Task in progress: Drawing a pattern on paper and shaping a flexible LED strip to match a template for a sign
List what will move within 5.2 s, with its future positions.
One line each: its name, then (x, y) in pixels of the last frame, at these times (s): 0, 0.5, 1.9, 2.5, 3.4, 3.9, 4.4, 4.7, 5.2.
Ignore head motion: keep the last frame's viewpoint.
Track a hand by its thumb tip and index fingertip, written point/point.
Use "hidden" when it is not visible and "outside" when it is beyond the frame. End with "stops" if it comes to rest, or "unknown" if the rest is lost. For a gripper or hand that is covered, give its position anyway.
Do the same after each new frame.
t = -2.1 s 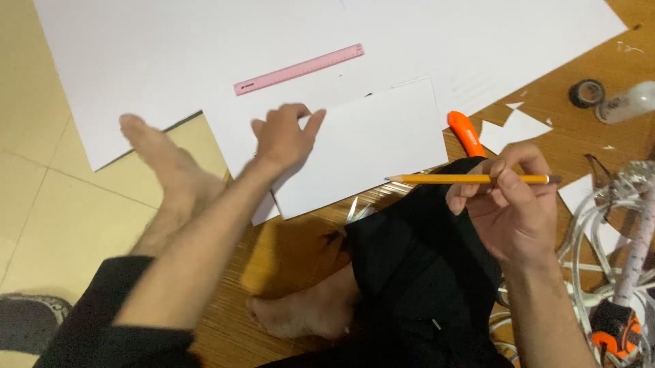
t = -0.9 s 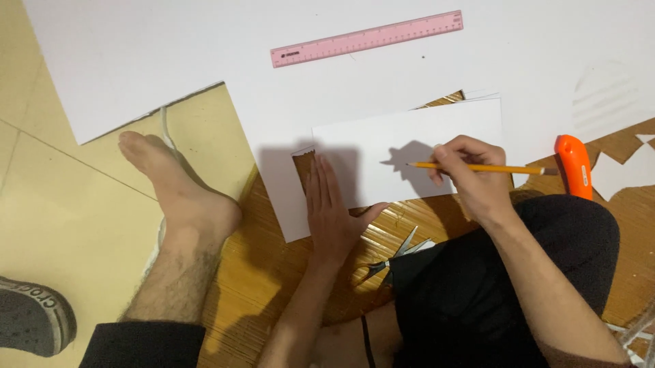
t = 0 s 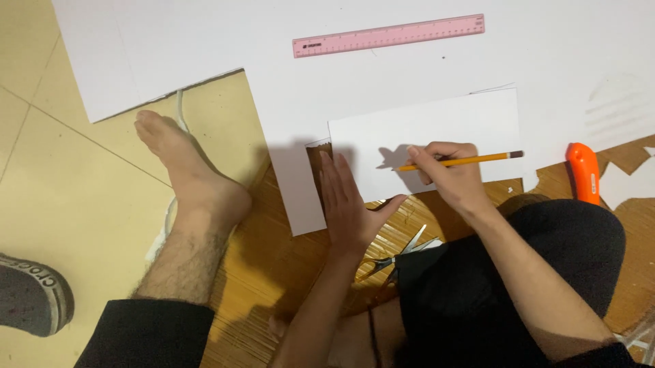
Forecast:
yellow pencil: (457, 162) (547, 233) outside outside outside outside (581, 253) (414, 207) (507, 181)
small rectangular white sheet: (425, 144) (411, 142) (407, 142) (401, 148) (426, 159) (414, 165) (431, 146) stops
LED strip 'Phuc' sign on white backing: hidden hidden outside outside outside (612, 257) (464, 210) (281, 201) (240, 190)
left hand: (405, 198)/(342, 154) (411, 200)/(347, 158) (398, 204)/(345, 167) (398, 207)/(359, 176) (411, 220)/(364, 185) (409, 228)/(348, 190) (334, 242)/(354, 254) (184, 283)/(208, 242) (195, 262)/(208, 235)
right hand: (411, 148)/(415, 171) (487, 191)/(461, 212) outside outside outside (650, 342)/outside (522, 287)/(552, 235) (374, 228)/(393, 195) (483, 122)/(433, 130)

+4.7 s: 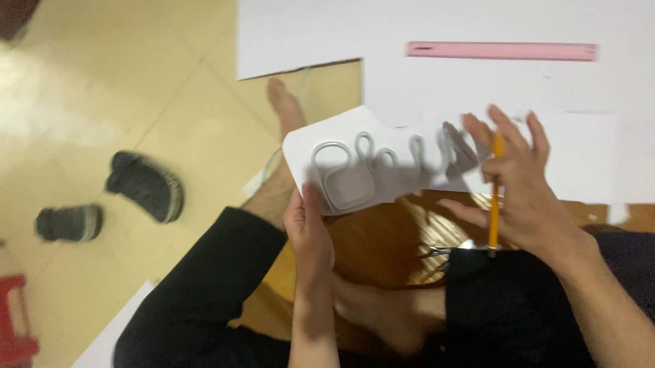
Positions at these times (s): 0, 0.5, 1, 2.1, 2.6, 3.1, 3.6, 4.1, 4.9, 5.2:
yellow pencil: (495, 194) (585, 209) (556, 185) (505, 171) (491, 179) (488, 181) (484, 183) (484, 187) (482, 179) (481, 179)
LED strip 'Phuc' sign on white backing: (384, 162) (339, 154) (376, 124) (377, 102) stops
left hand: (306, 190)/(324, 172) (292, 194)/(302, 181) (299, 143)/(265, 94) (448, 202)/(430, 153) stops
right hand: (452, 206)/(482, 178) (576, 151)/(524, 150) (531, 156)/(504, 152) (460, 158)/(476, 183) (449, 165)/(466, 190) (447, 169)/(464, 192) (441, 170)/(465, 195) (443, 175)/(462, 198) stops

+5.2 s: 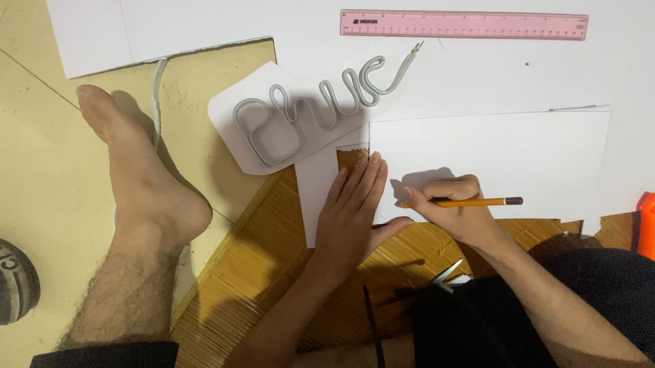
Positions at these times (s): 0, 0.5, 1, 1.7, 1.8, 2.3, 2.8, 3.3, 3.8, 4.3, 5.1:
yellow pencil: (460, 202) (457, 205) (463, 199) (456, 205) (456, 205) (454, 206) (454, 204) (471, 189) (459, 196) stops
right hand: (405, 192)/(433, 221) (399, 194)/(431, 221) (407, 184)/(433, 214) (402, 193)/(429, 219) (401, 194)/(429, 221) (401, 194)/(432, 219) (399, 190)/(432, 217) (417, 178)/(436, 208) (403, 185)/(431, 213) (402, 185)/(427, 213) (403, 174)/(431, 203)

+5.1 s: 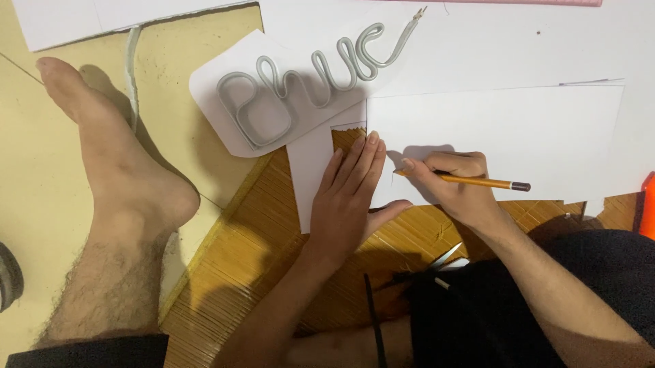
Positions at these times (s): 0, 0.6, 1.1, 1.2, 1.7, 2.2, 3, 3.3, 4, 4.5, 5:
yellow pencil: (462, 179) (464, 173) (465, 166) (466, 163) (468, 154) (469, 153) (474, 168) (477, 179) (482, 192) (479, 192) (487, 177)
right hand: (404, 160)/(432, 190) (406, 148)/(430, 183) (411, 140)/(433, 176) (411, 137)/(432, 174) (414, 124)/(437, 169) (416, 121)/(437, 163) (422, 139)/(443, 179) (426, 151)/(445, 189) (428, 165)/(452, 201) (426, 164)/(449, 201) (435, 146)/(455, 188)

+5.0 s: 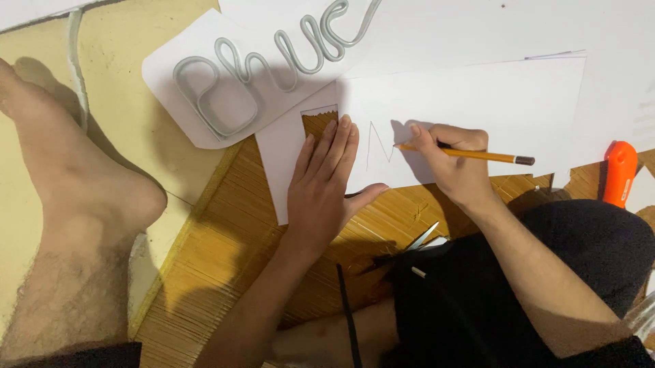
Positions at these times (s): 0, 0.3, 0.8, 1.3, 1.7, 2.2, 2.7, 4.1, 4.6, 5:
yellow pencil: (464, 153) (469, 139) (472, 127) (472, 130) (476, 140) (482, 145) (484, 150) (503, 105) (502, 109) (498, 110)
left hand: (390, 187)/(356, 130) (389, 187)/(356, 130) (388, 187)/(357, 128) (387, 185)/(357, 127) (386, 184)/(356, 126) (386, 181)/(357, 125) (384, 181)/(353, 124) (378, 180)/(349, 122) stops
right hand: (410, 124)/(433, 166) (421, 105)/(432, 154) (427, 90)/(427, 138) (429, 92)/(433, 144) (428, 105)/(442, 154) (433, 116)/(449, 162) (433, 122)/(454, 167) (440, 97)/(458, 125) (438, 101)/(455, 125) (431, 103)/(446, 125)

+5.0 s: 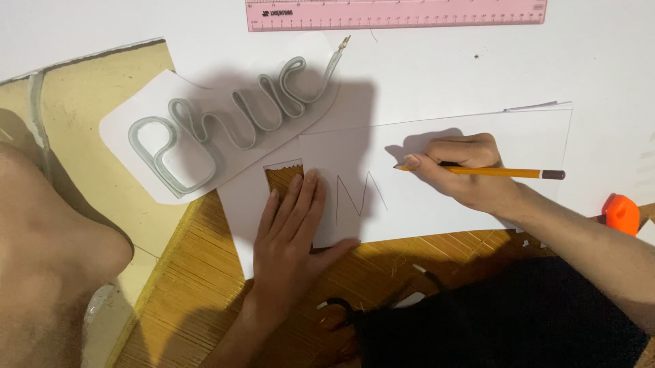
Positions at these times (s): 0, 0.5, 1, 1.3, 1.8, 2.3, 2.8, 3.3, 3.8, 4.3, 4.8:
yellow pencil: (479, 171) (478, 177) (475, 183) (475, 186) (472, 189) (517, 157) (495, 166) (497, 164) (494, 167) (491, 168) (487, 168)
right hand: (409, 163)/(427, 184) (409, 173)/(413, 187) (406, 187)/(435, 205) (404, 193)/(431, 210) (402, 200)/(435, 218) (440, 159)/(444, 171) (424, 157)/(440, 182) (425, 157)/(445, 179) (422, 157)/(446, 182) (421, 158)/(439, 183) (417, 161)/(430, 179)

